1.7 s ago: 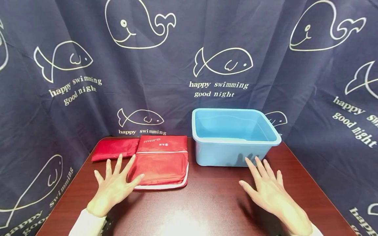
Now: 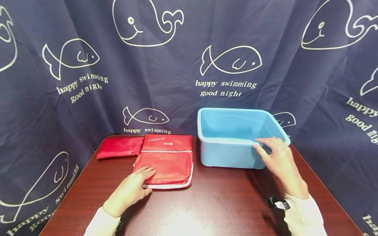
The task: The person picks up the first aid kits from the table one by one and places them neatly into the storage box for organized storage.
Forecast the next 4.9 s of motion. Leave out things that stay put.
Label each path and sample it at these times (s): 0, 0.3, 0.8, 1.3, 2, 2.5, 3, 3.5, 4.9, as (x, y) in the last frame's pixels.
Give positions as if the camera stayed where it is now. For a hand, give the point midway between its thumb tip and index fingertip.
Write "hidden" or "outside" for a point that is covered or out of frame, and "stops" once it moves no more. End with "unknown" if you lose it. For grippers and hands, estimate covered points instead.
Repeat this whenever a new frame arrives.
red first aid pouch with white zipper edge: (165, 170) (165, 170) (165, 170) (164, 169) (164, 165) (162, 162) (158, 155) (164, 141) (205, 118)
left hand: (156, 181) (158, 183) (157, 181) (156, 179) (156, 172) (150, 168) (140, 162) (147, 150) (193, 122)

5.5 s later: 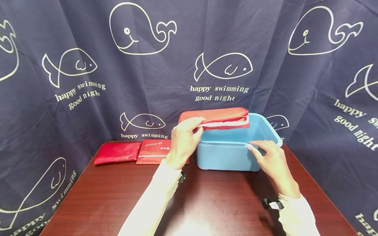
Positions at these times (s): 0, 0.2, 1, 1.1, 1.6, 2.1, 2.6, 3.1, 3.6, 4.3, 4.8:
red first aid pouch with white zipper edge: (214, 119) (220, 115) (233, 118) (232, 118) (231, 120) (229, 120) (229, 124) (229, 125) (223, 141) stops
left hand: (206, 121) (211, 118) (228, 122) (229, 121) (229, 120) (228, 119) (228, 121) (227, 123) (227, 131) (211, 118) (185, 125)

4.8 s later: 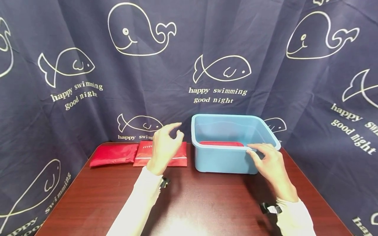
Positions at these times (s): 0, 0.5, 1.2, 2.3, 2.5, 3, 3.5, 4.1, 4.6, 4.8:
left hand: (183, 127) (176, 143) (161, 157) (163, 161) (163, 161) (163, 161) (163, 159) (160, 158) (159, 156) (159, 154)

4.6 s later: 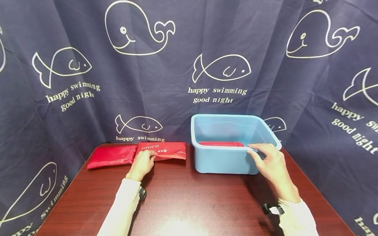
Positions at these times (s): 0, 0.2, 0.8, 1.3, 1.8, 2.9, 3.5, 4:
red first aid pouch with white stripe and lettering: (161, 151) (161, 151) (161, 150) (159, 146) (156, 140) (159, 130) (170, 120) (182, 116)
left hand: (158, 157) (158, 155) (158, 150) (155, 144) (151, 139) (147, 128) (156, 115) (169, 111)

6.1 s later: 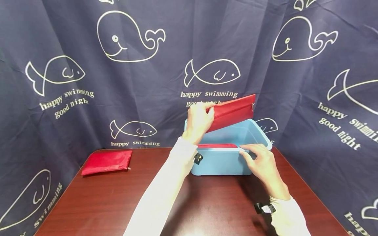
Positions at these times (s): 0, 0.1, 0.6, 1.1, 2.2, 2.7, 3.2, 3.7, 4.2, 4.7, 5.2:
red first aid pouch with white stripe and lettering: (226, 114) (225, 114) (222, 115) (220, 119) (219, 125) (219, 127) (220, 127) (217, 145) stops
left hand: (218, 106) (217, 105) (215, 107) (216, 112) (214, 119) (215, 119) (215, 119) (218, 118) (212, 117) (194, 121) (159, 135)

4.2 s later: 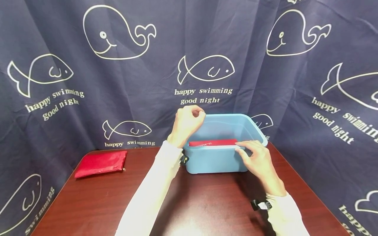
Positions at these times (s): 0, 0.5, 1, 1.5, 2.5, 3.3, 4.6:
left hand: (207, 114) (188, 120) (153, 134) (121, 145) (98, 156) (107, 165) (109, 166)

